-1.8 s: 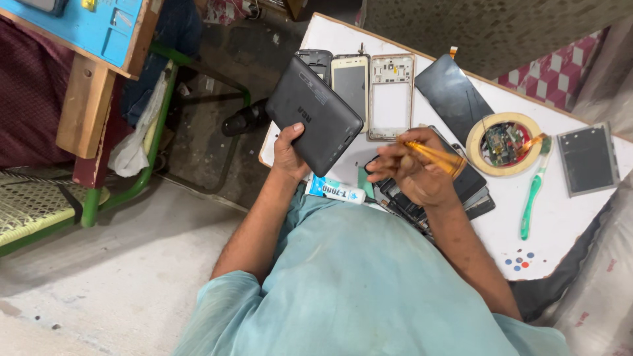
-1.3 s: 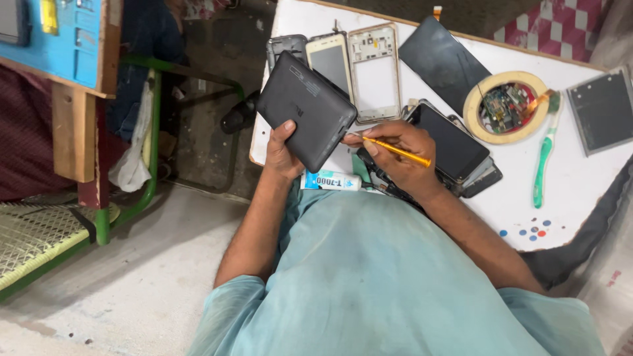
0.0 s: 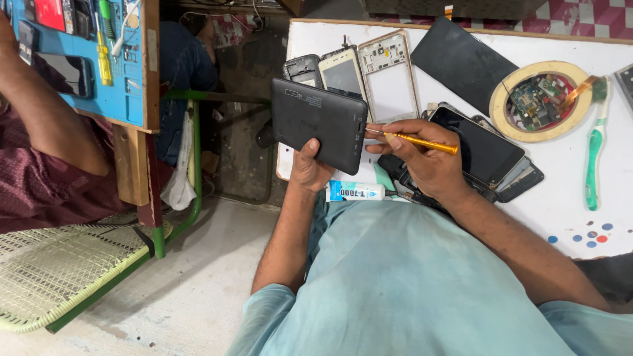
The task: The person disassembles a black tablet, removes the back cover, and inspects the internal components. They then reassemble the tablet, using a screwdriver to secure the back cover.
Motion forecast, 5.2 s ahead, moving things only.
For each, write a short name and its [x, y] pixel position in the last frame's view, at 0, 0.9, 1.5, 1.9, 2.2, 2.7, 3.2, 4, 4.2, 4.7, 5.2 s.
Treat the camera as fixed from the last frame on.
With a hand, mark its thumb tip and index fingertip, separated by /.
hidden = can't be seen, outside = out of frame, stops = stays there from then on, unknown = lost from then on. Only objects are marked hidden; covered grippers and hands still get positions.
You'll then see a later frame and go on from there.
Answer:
right hand: [395, 140]/[383, 130] [394, 140]/[382, 131] [397, 140]/[393, 130] [396, 138]/[392, 132] [394, 140]/[392, 135] [398, 137]/[395, 134] [402, 133]/[397, 131] [402, 135]/[387, 122] stops

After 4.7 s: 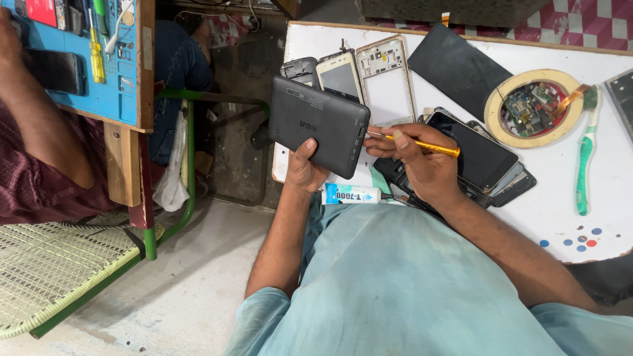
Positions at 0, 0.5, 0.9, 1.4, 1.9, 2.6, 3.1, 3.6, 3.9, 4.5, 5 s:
black tablet: [319, 127] [319, 127] [319, 124] [321, 120] [333, 126] [351, 110] [374, 92] [359, 62] [361, 56] [349, 55] [366, 64]
orange precision screwdriver: [420, 144] [419, 143] [419, 142] [422, 138] [437, 140] [431, 135] [440, 140] [430, 153] [415, 151] [432, 133] [430, 124]
left hand: [313, 142]/[324, 122] [316, 140]/[325, 120] [315, 137]/[325, 114] [319, 131]/[327, 109] [333, 141]/[340, 114] [342, 115]/[336, 86] [387, 100]/[323, 26] [304, 39]/outside [303, 35]/outside [295, 44]/outside [302, 50]/outside
right hand: [401, 137]/[383, 132] [398, 138]/[381, 130] [397, 138]/[381, 129] [397, 132]/[390, 124] [421, 120]/[402, 103] [400, 134]/[396, 108] [411, 145]/[411, 121] [413, 152]/[397, 131] [393, 146]/[391, 129] [407, 125]/[418, 105] [407, 118]/[419, 91]

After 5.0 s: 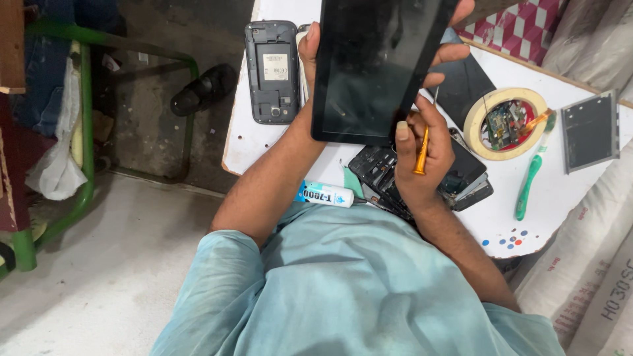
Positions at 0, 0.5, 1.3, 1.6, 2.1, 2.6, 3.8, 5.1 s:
black tablet: [376, 61] [398, 72] [398, 81] [381, 82] [401, 97] [405, 92] [394, 91] [390, 97]
orange precision screwdriver: [426, 138] [423, 141] [433, 147] [434, 148] [439, 144] [435, 138] stops
left hand: [315, 31]/outside [339, 49]/[441, 40] [364, 60]/[384, 63] [324, 77]/[342, 55] [346, 101]/[377, 93] [349, 97]/[381, 85] [339, 108]/[372, 89] [350, 109]/[368, 86]
right hand: [403, 128]/[417, 99] [389, 131]/[395, 120] [406, 142]/[407, 127] [411, 144]/[412, 124] [422, 132]/[418, 117] [421, 129]/[421, 107] [418, 132]/[413, 114] [418, 124]/[416, 114]

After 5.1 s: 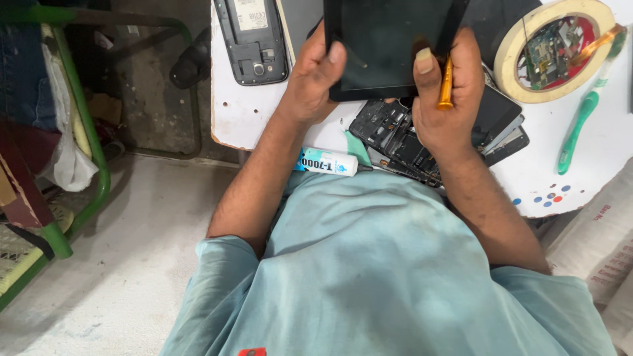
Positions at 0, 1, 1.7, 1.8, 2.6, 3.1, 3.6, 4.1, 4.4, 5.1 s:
black tablet: [389, 30] [391, 25] [404, 10] [405, 9] [398, 23] [412, 47] [395, 32] [386, 34] [379, 43] [381, 36]
orange precision screwdriver: [448, 77] [506, 166] [468, 136] [466, 137] [468, 152] [380, 167] [395, 166] [607, 169] [575, 147] [528, 150]
white and blue T-7000 glue tube: [327, 162] [327, 162] [327, 162] [327, 162] [327, 162] [327, 162] [329, 160] [482, 126] [490, 85] [459, 95]
left hand: [340, 53]/[362, 19] [326, 31]/outside [345, 38]/[378, 11] [347, 38]/[380, 12] [344, 53]/[372, 25] [361, 39]/[361, 58] [343, 38]/[374, 20] [334, 41]/[365, 16] [332, 43]/[365, 24] [331, 43]/[359, 20]
right hand: [425, 62]/[424, 48] [478, 154]/[502, 119] [442, 119]/[447, 107] [442, 118]/[447, 106] [444, 122]/[445, 116] [348, 184]/[351, 164] [366, 180]/[363, 169] [521, 156]/[547, 146] [517, 141]/[542, 131] [473, 140]/[499, 131]

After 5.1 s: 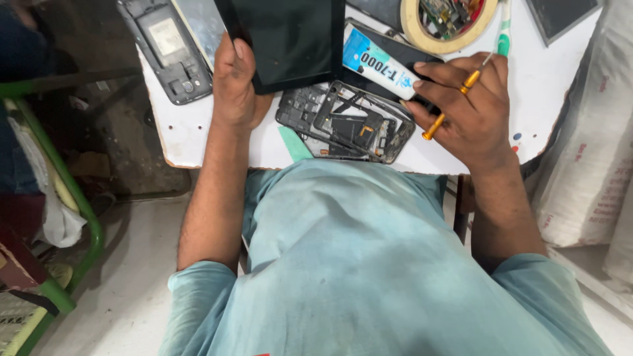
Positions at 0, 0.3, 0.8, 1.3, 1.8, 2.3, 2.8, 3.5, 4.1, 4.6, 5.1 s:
black tablet: [287, 28] [289, 6] outside outside outside outside outside outside outside outside outside
orange precision screwdriver: [456, 99] [466, 106] [426, 140] [430, 136] [437, 132] [464, 73] outside [433, 14] [389, 123] [353, 121] [356, 105]
left hand: [239, 45]/[264, 18] [241, 39]/[265, 8] [249, 17]/outside [244, 31]/[276, 1] [272, 21]/outside [268, 11]/outside [275, 13]/outside [274, 14]/outside [270, 17]/outside [271, 17]/outside [273, 22]/outside
right hand: [406, 103]/[423, 88] [412, 97]/[428, 84] [393, 131]/[400, 114] [406, 126]/[406, 105] [406, 118]/[415, 95] [430, 56]/[449, 23] outside [399, 2]/outside [367, 135]/[365, 54] [362, 151]/[335, 54] [339, 93]/[341, 66]

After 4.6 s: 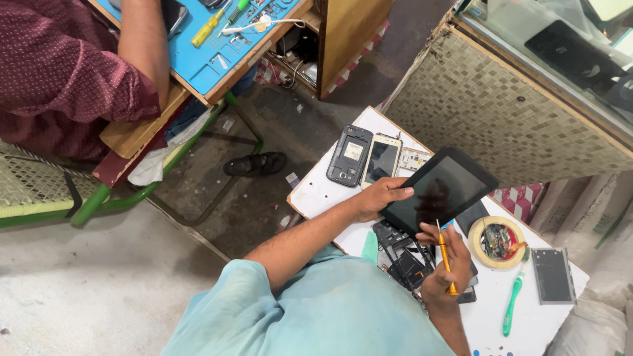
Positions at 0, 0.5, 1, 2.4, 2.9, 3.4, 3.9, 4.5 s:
black tablet: [439, 193] [439, 197] [435, 196] [391, 201] [406, 218] [456, 257] [429, 292] [413, 259]
orange precision screwdriver: [445, 260] [443, 256] [455, 256] [516, 314] [429, 270] [491, 322] [501, 328] [475, 330]
left hand: [413, 190]/[428, 188] [413, 192]/[426, 191] [405, 194]/[417, 189] [381, 200]/[398, 203] [397, 215]/[402, 208] [375, 200]/[403, 216] [380, 200]/[394, 221] [385, 193]/[413, 219]
right hand: [448, 276]/[451, 226] [438, 244]/[448, 233] [449, 246]/[460, 235] [495, 286]/[497, 281] [389, 263]/[412, 253] [483, 300]/[486, 295] [465, 320]/[469, 302] [435, 297]/[448, 295]

